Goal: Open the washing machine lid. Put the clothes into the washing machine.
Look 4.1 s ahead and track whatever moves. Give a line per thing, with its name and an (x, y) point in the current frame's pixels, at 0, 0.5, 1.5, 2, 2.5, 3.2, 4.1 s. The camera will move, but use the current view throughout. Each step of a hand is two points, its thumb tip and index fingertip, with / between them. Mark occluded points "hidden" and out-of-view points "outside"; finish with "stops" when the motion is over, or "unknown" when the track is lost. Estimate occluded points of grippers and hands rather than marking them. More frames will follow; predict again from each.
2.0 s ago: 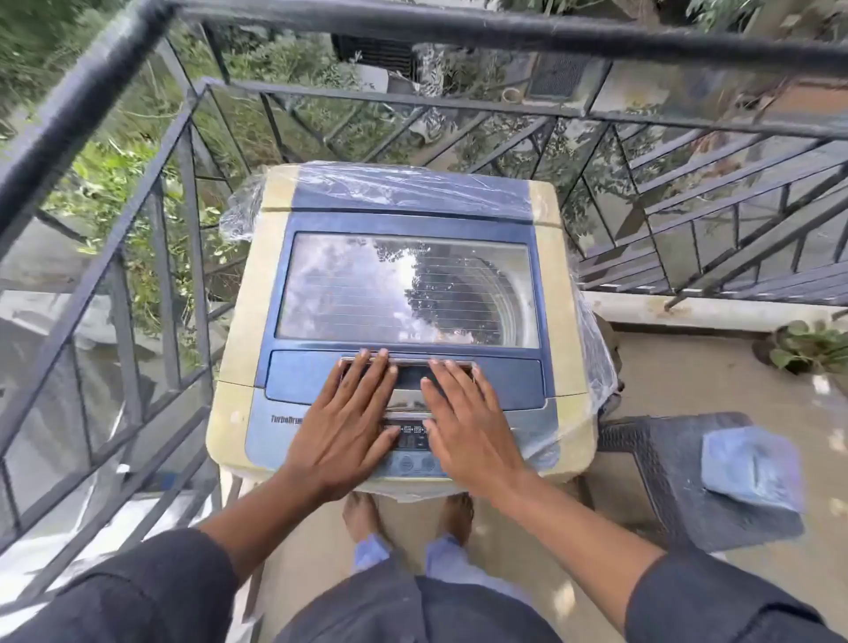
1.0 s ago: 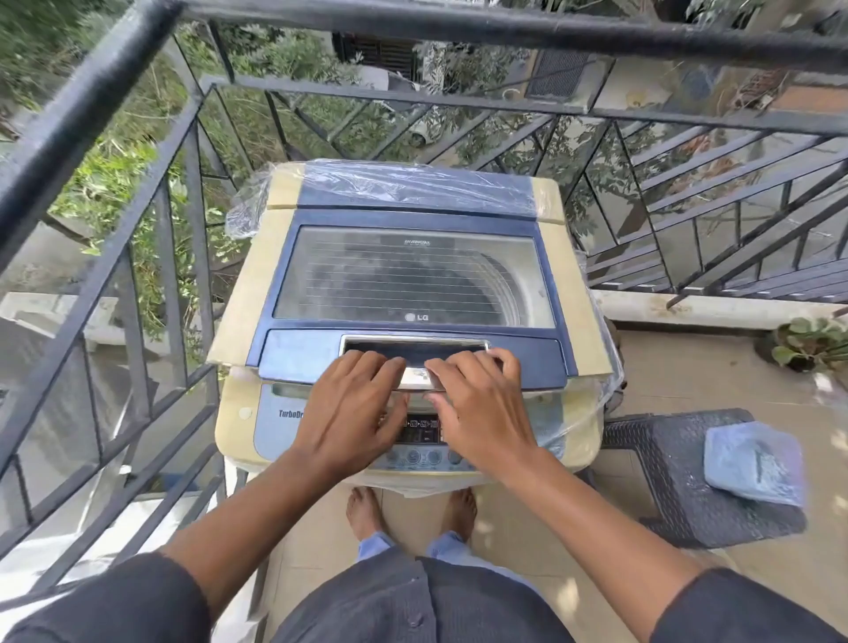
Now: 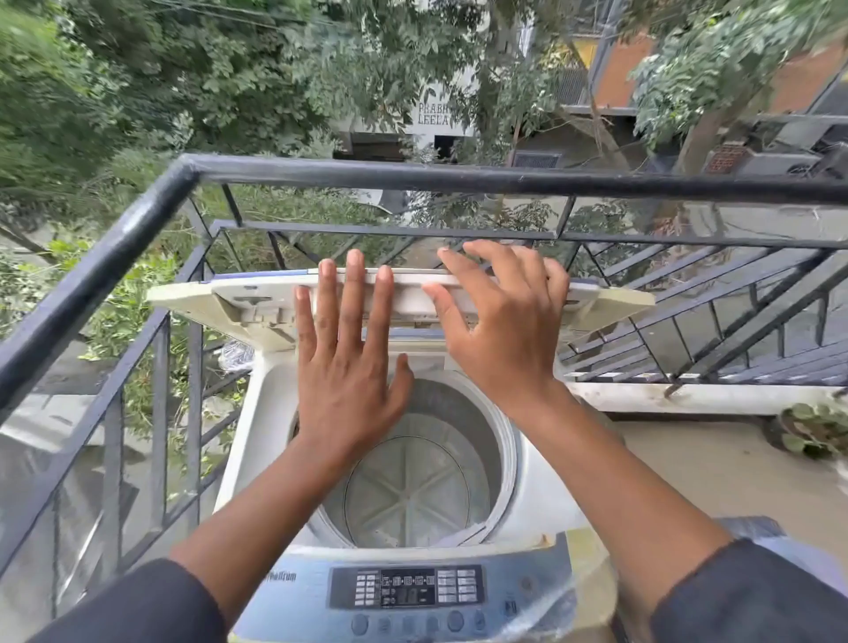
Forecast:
blue and cream washing machine lid with window: (407, 316) (409, 296) (411, 274) (416, 270) (393, 270) stops
olive-brown garment: (607, 442) (607, 442) (607, 442) (607, 442) (607, 442) (607, 442) (583, 418)
left hand: (398, 353)/(369, 269) (396, 295)/(376, 205) (401, 250)/(382, 160) (406, 254)/(383, 160) (443, 318)/(440, 239) (594, 397)/(604, 355) (613, 441)/(598, 432)
right hand: (436, 275)/(447, 251) (441, 278)/(456, 219) (428, 244)/(449, 175) (437, 243)/(457, 173) (484, 297)/(512, 236) (630, 392)/(644, 363) (599, 468)/(594, 443)

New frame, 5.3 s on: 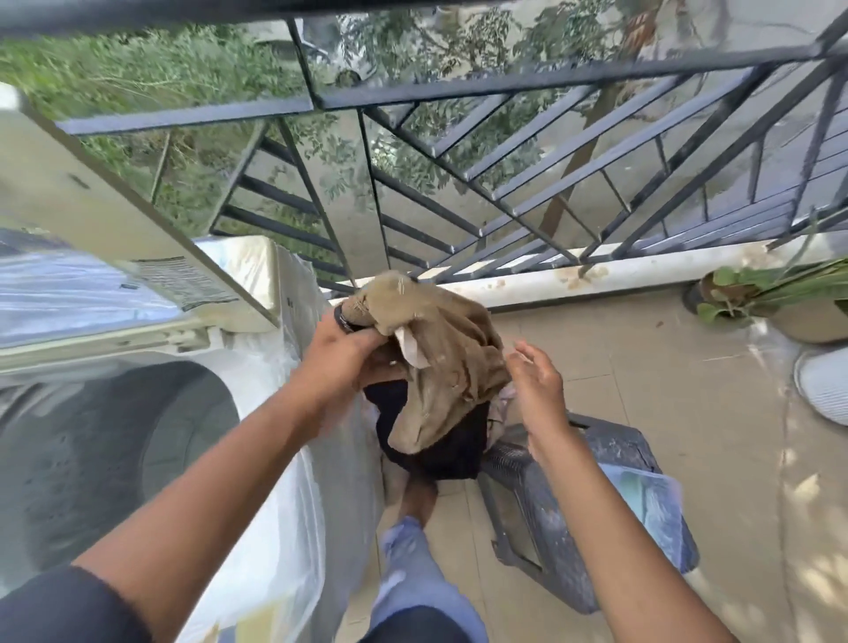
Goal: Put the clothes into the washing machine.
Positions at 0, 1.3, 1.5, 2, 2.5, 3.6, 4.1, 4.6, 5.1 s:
olive-brown garment: (431, 351) (149, 420) (84, 414) (208, 481) (232, 503) stops
black garment: (444, 448) (444, 448) (444, 448) (444, 448) (444, 448) (444, 448) (444, 448) (432, 380) (426, 396)
left hand: (401, 332)/(411, 313) outside outside (19, 570)/(66, 508) (35, 555)/(75, 512) (403, 412)/(413, 407) (415, 427)/(420, 425) (431, 442)/(399, 382) (410, 391)/(406, 385)
right hand: (503, 349)/(505, 343) outside outside (133, 533)/(128, 518) (114, 520)/(126, 498) (455, 426)/(458, 408) (454, 440)/(438, 405) (439, 405)/(433, 399) (491, 427)/(490, 372)

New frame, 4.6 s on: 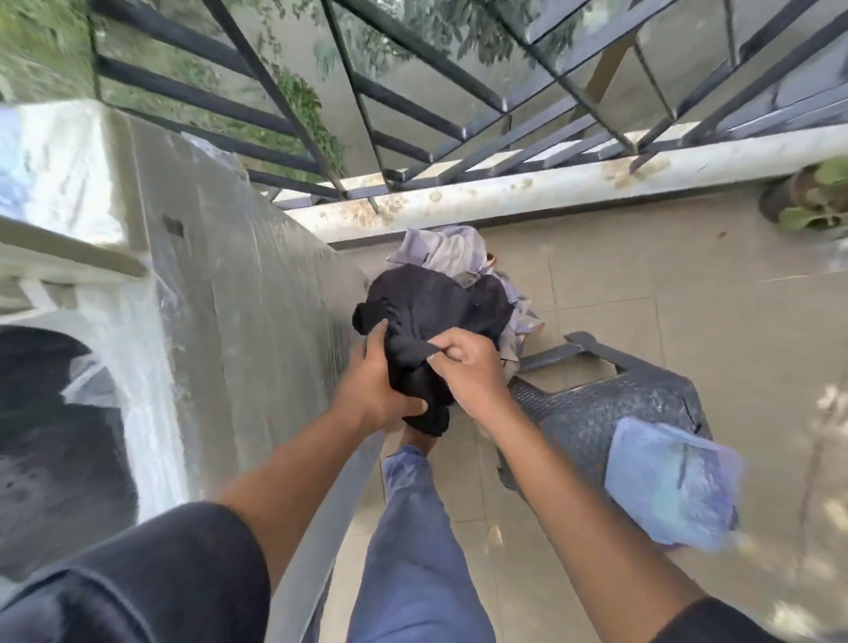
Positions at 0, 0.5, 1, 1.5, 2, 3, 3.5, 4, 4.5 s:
black garment: (427, 325) (411, 355) (339, 360) (312, 414) (309, 205) (194, 334) (3, 371) (106, 383) (162, 412)
left hand: (423, 406)/(383, 326) (378, 368)/(370, 362) (228, 409)/(214, 359) (237, 520)/(174, 332) unknown
right hand: (434, 360)/(426, 353) (501, 395)/(504, 320) (458, 372)/(428, 364) outside (337, 515)/(389, 432) unknown

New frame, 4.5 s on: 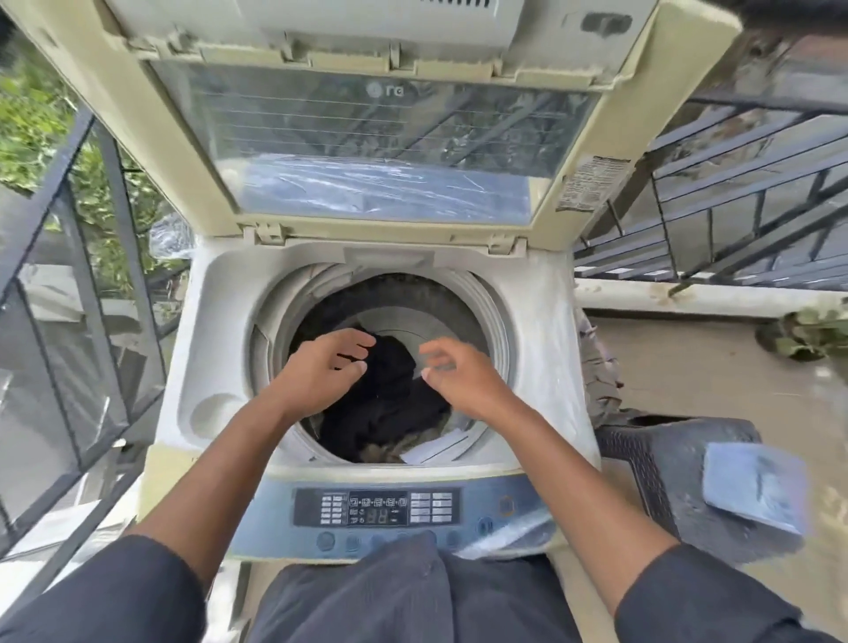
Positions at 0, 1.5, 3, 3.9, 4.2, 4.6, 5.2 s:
large beige cloth: (596, 384) (587, 352) (714, 328) (712, 347) (702, 332) (751, 349) (765, 343)
left hand: (359, 364)/(373, 343) (584, 355)/(574, 351) (721, 271)/(701, 297) (732, 334)/(728, 347) (743, 342)/(710, 325) (721, 304)/(719, 284) (657, 339)/(661, 322)
right hand: (424, 370)/(419, 350) (585, 373)/(579, 371) (757, 264)/(745, 265) (724, 295)/(733, 301) (739, 274)/(715, 289) (774, 267)/(793, 294) outside

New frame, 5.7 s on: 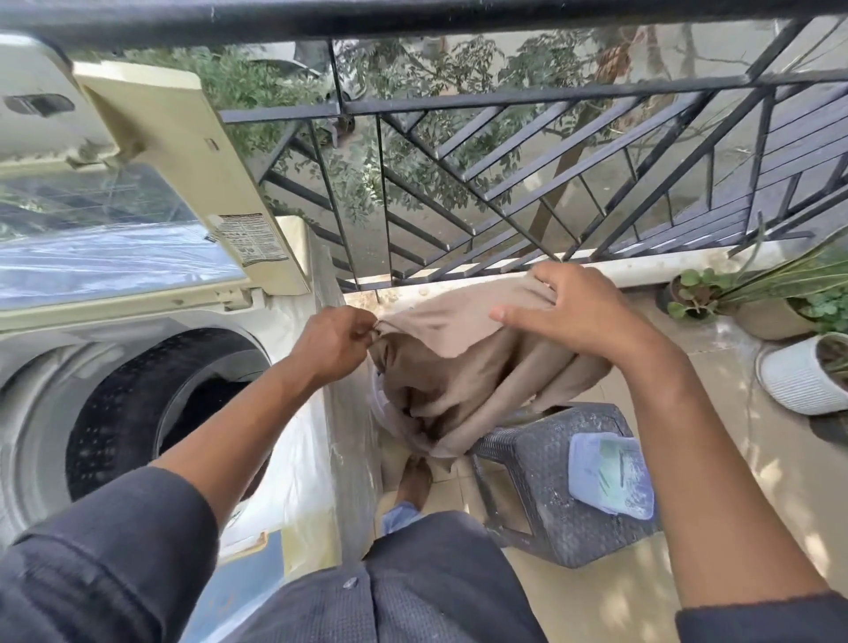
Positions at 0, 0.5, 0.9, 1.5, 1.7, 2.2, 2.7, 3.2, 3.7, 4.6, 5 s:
large beige cloth: (470, 361) (437, 329) (426, 338) (426, 348) (402, 323) (346, 267) (417, 321) (393, 322) (368, 305) (394, 316) (376, 276)
left hand: (371, 333)/(365, 343) (434, 203)/(431, 229) (376, 269)/(380, 282) (401, 327)/(407, 304) (360, 302)/(358, 272) (315, 231)/(305, 188) (423, 340)/(373, 247) (376, 294)/(362, 264) (352, 274)/(338, 238) (376, 293)/(364, 273) (361, 245)/(341, 189)
right hand: (489, 315)/(527, 304) (418, 387)/(442, 331) (461, 339)/(463, 341) (409, 309)/(412, 295) (459, 289)/(451, 275) (458, 343)/(443, 337) (415, 246)/(432, 276) (460, 341)/(441, 292) (484, 330)/(474, 331) (428, 293)/(416, 256) (464, 365)/(454, 330)

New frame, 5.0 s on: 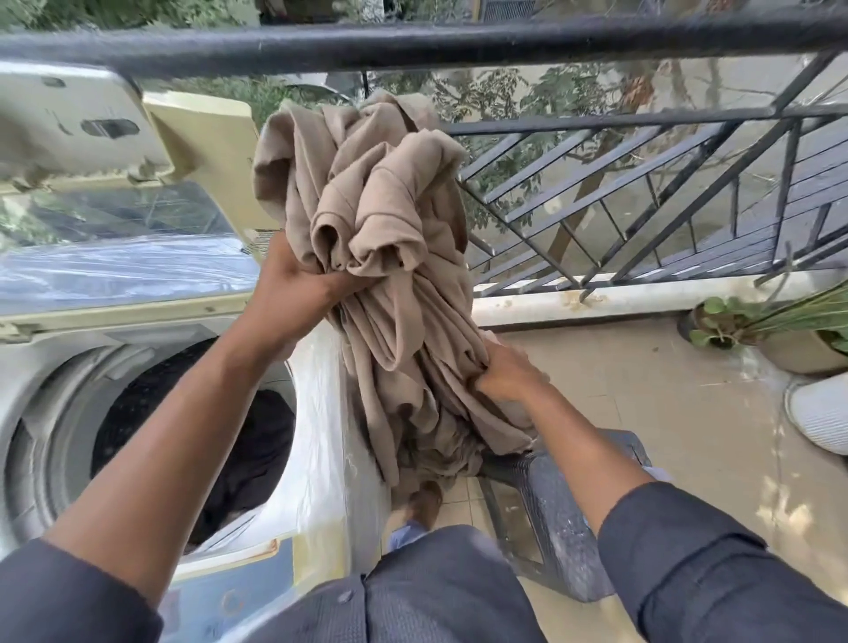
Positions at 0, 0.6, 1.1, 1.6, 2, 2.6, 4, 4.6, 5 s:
large beige cloth: (398, 292) (428, 314) (418, 313) (419, 294) (428, 318) (429, 319) (448, 305) (436, 295) (432, 288)
left hand: (386, 262)/(370, 209) (432, 330)/(427, 294) (419, 280)/(398, 255) (428, 269)/(405, 228) (418, 293)/(396, 277) (453, 341)/(430, 299) (391, 271)/(367, 275) (429, 293)/(419, 269) (438, 283)/(431, 263)
right hand: (479, 383)/(471, 348) (498, 251)/(481, 256) (472, 289)/(458, 252) (488, 368)/(479, 355) (528, 305)/(519, 312) (434, 291)/(427, 286) (560, 272)/(553, 291) (464, 268)/(456, 221) (480, 302)/(442, 255)

